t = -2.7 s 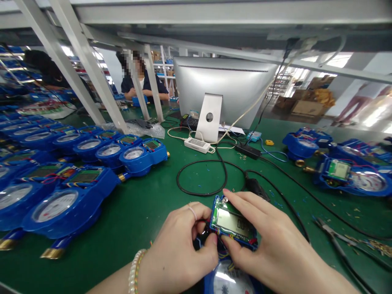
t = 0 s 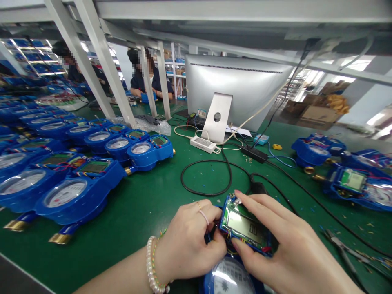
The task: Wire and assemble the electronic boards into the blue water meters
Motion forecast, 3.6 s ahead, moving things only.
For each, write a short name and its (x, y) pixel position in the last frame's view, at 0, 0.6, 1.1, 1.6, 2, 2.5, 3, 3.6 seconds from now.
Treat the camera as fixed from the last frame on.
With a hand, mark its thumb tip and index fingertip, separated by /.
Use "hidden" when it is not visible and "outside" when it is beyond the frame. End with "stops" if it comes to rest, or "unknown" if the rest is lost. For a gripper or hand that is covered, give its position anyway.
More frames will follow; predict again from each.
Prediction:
left hand: (215, 231)/(220, 234) (219, 238)/(218, 237) (219, 238)/(217, 236) (220, 238)/(219, 236) (217, 235)/(221, 233) (216, 232)/(220, 232) (227, 237)/(219, 240) (216, 236)/(214, 241)
right hand: (243, 229)/(232, 193) (243, 234)/(230, 199) (241, 236)/(230, 200) (240, 235)/(230, 200) (241, 231)/(234, 195) (242, 231)/(234, 200) stops

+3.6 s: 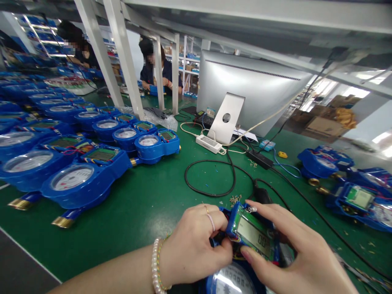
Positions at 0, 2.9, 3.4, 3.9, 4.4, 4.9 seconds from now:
green LCD circuit board in blue tray: (254, 233) hidden hidden (261, 250) (259, 250) (256, 252)
blue water meter body: (234, 274) hidden hidden (238, 284) (242, 286) (241, 282)

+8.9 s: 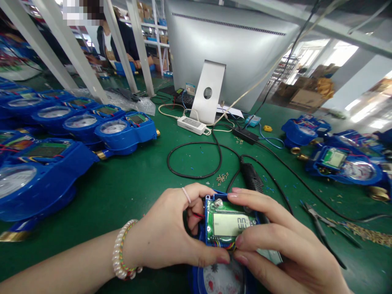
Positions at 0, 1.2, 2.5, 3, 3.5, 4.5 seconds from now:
left hand: (230, 262)/(221, 205) (227, 267)/(220, 201) (231, 263)/(223, 206) (226, 265)/(224, 209) (222, 262)/(222, 207) (230, 266)/(221, 207)
right hand: (243, 241)/(238, 247) (240, 247)/(233, 248) (242, 248)/(238, 250) (246, 252)/(240, 250) (241, 250)/(234, 247) (241, 252)/(229, 250)

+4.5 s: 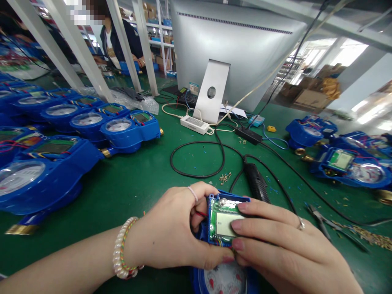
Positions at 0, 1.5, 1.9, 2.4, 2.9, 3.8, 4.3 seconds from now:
green LCD circuit board in blue tray: (233, 222) (232, 224) (232, 224) (231, 224) (231, 221) (235, 227) (248, 205)
blue water meter body: (225, 261) (225, 263) (225, 263) (225, 263) (224, 261) (220, 268) (220, 268)
left hand: (235, 266)/(225, 207) (233, 270)/(227, 213) (237, 263)/(226, 212) (231, 260)/(225, 210) (233, 254)/(226, 207) (224, 234)/(222, 216) (237, 236)/(225, 197)
right hand: (247, 252)/(234, 250) (254, 255)/(241, 254) (252, 254)/(241, 255) (250, 252)/(239, 249) (247, 252)/(233, 220) (216, 255)/(224, 210) (233, 211)/(242, 187)

